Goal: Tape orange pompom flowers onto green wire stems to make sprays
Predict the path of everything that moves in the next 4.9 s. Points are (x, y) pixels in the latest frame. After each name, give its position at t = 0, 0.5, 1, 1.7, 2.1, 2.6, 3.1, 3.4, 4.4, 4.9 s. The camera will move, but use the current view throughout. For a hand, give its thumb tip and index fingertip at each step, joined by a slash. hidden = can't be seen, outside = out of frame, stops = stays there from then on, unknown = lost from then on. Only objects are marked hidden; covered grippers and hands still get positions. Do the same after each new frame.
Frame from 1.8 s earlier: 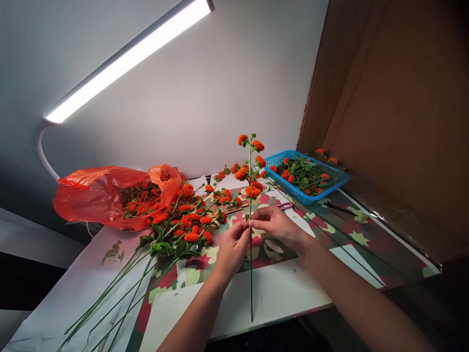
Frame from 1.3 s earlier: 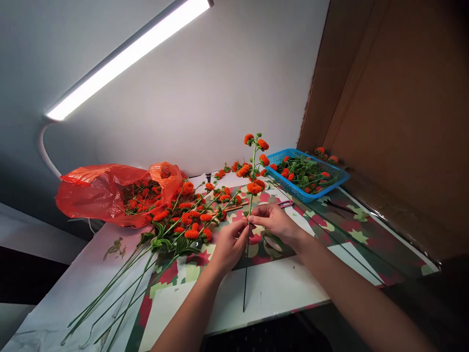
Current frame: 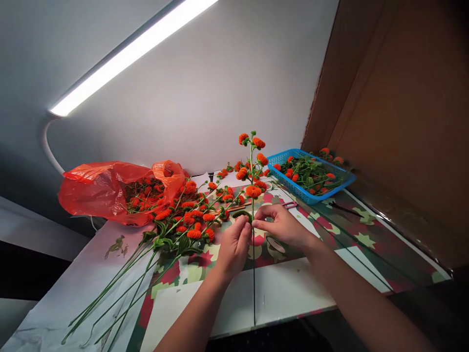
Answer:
orange pompom flower spray on green wire stem: (253, 205) (254, 203) (256, 195) (250, 197) (254, 192) (251, 192) (247, 192) (251, 195) (250, 199) (250, 199)
roll of green floral tape: (276, 248) (276, 248) (270, 239) (262, 241) (267, 238) (262, 237) (261, 241) (262, 213) (254, 239) (262, 244)
left hand: (249, 224)/(248, 237) (255, 228)/(256, 231) (252, 226)/(254, 234) (247, 219)/(248, 230) (252, 224)/(255, 224) (248, 216)/(251, 222) (246, 217)/(244, 223) (246, 220)/(247, 229) (241, 217)/(244, 230) (243, 216)/(243, 226)
right hand: (250, 222)/(256, 228) (253, 219)/(257, 228) (249, 218)/(253, 222) (249, 218)/(247, 218) (250, 216)/(249, 217) (247, 213)/(243, 213) (247, 217)/(245, 218) (248, 218)/(248, 219) (245, 216)/(245, 220) (249, 215)/(247, 215)

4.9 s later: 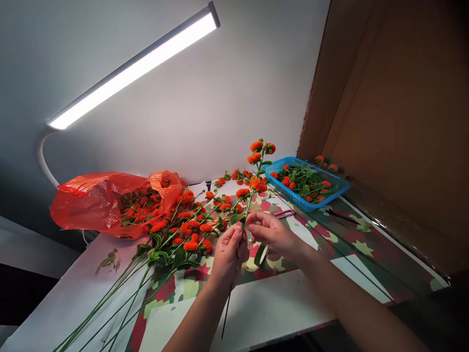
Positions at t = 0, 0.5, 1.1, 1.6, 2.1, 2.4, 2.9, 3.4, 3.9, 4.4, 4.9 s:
orange pompom flower spray on green wire stem: (248, 208) (249, 208) (252, 206) (250, 201) (251, 208) (251, 210) (249, 204) (240, 215) (238, 217) (232, 220) (230, 221)
left hand: (241, 227)/(242, 237) (246, 232)/(249, 244) (245, 237)/(249, 249) (254, 235)/(255, 241) (251, 235)/(252, 243) (250, 237)/(254, 245) (255, 239)/(256, 240) (239, 226)/(241, 223) (245, 237)/(243, 235) (243, 229)/(242, 235) (236, 228)/(239, 223)
right hand: (247, 225)/(246, 226) (247, 231)/(248, 230) (249, 234)/(248, 237) (250, 226)/(251, 226) (252, 225)/(253, 224) (251, 225)/(251, 235) (248, 226)/(251, 235) (247, 239)/(248, 247) (252, 241)/(250, 248) (244, 243)/(252, 249) (247, 238)/(247, 243)

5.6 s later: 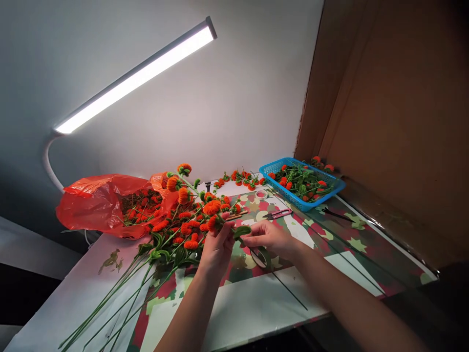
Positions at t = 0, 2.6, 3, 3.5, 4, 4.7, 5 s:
orange pompom flower spray on green wire stem: (226, 225) (284, 170) (262, 182) (254, 188) (253, 190) (246, 201) (245, 203)
roll of green floral tape: (259, 257) hidden (271, 251) (271, 251) (271, 251) hidden hidden
green pipe-cleaner leaf: hidden hidden (250, 209) (256, 224) (260, 226) (230, 212) (231, 217)
right hand: (242, 241)/(247, 249) (283, 189)/(279, 197) (264, 199)/(264, 209) (253, 206)/(254, 214) (254, 210)/(256, 215) (252, 217)/(251, 224) (252, 219)/(250, 225)

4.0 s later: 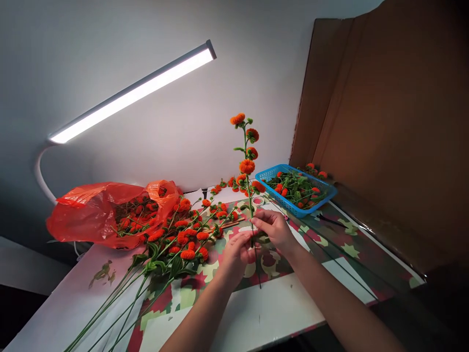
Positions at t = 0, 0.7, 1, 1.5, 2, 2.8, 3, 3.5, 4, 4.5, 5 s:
orange pompom flower spray on green wire stem: (250, 198) (243, 209) (243, 211) (243, 212) (244, 209) (247, 202) (244, 201) (246, 201) (253, 202) stops
roll of green floral tape: (268, 260) hidden hidden hidden hidden hidden hidden (268, 262) (268, 260) (257, 243) (254, 241)
green pipe-cleaner leaf: (257, 235) (228, 221) (228, 225) (231, 225) (234, 219) (232, 218) (231, 216) (237, 216) (238, 220) (237, 217) (237, 216)
left hand: (251, 234)/(254, 234) (244, 226)/(226, 223) (245, 228)/(242, 225) (247, 233)/(244, 227) (251, 234)/(245, 225) (246, 232)/(246, 227) (244, 230)/(243, 226) (247, 233)/(243, 230) (247, 240)/(244, 239) (247, 236)/(244, 236) (244, 236)/(244, 238)
right hand: (251, 219)/(253, 224) (249, 226)/(248, 233) (249, 227)/(248, 233) (249, 228)/(247, 234) (250, 225)/(246, 230) (248, 225)/(242, 227) (246, 224)/(240, 226) (246, 228)/(246, 225) (249, 232)/(250, 234) (246, 229)/(243, 232) (242, 228)/(239, 233)

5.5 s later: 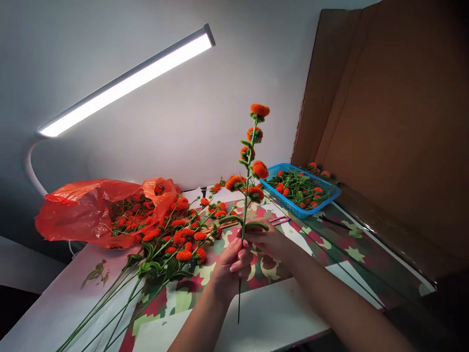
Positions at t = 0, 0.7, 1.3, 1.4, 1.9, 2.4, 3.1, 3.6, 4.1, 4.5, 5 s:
roll of green floral tape: (268, 264) (252, 246) (265, 262) (267, 262) (267, 262) (253, 247) (256, 245) (268, 266) (255, 245) (256, 223) (255, 251)
green pipe-cleaner leaf: (231, 220) (250, 224) (245, 227) (243, 226) (229, 222) (228, 224) (233, 220) (239, 225) (230, 213) hidden hidden
left hand: (242, 238)/(246, 245) (241, 230)/(242, 237) (242, 237)/(244, 243) (243, 233)/(245, 240) (242, 234)/(244, 237) (242, 230)/(240, 231) (246, 234)/(247, 240) (245, 238)/(247, 248) (244, 232)/(245, 238) (245, 232)/(247, 241) (246, 233)/(247, 241)
right hand: (242, 235)/(241, 236) (241, 227)/(244, 235) (243, 230)/(243, 232) (243, 229)/(243, 229) (241, 227)/(246, 233) (239, 235)/(239, 236) (246, 228)/(249, 229) (246, 233)/(245, 243) (244, 225)/(242, 233) (246, 229)/(250, 234) (246, 228)/(246, 236)

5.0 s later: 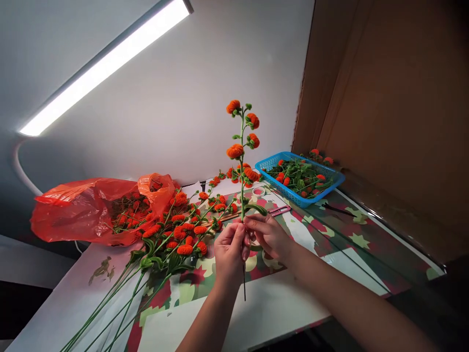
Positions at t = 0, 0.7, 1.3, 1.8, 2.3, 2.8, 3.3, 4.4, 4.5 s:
orange pompom flower spray on green wire stem: (243, 194) (249, 188) (251, 189) (250, 183) (240, 174) (236, 186) (251, 186) (253, 190) (257, 189)
roll of green floral tape: (254, 242) (270, 256) (262, 241) (260, 246) (264, 246) (269, 255) (262, 238) (259, 243) (258, 242)
green pipe-cleaner leaf: hidden (236, 204) (240, 195) (237, 198) (229, 203) (233, 202) (236, 202) (240, 193) (243, 192)
right hand: (244, 220)/(245, 228) (250, 215)/(250, 223) (249, 216)/(252, 216) (251, 217)/(250, 218) (246, 216)/(249, 222) (241, 222)/(242, 225) (245, 214)/(246, 219) (246, 218)/(250, 226) (246, 218)/(249, 226)

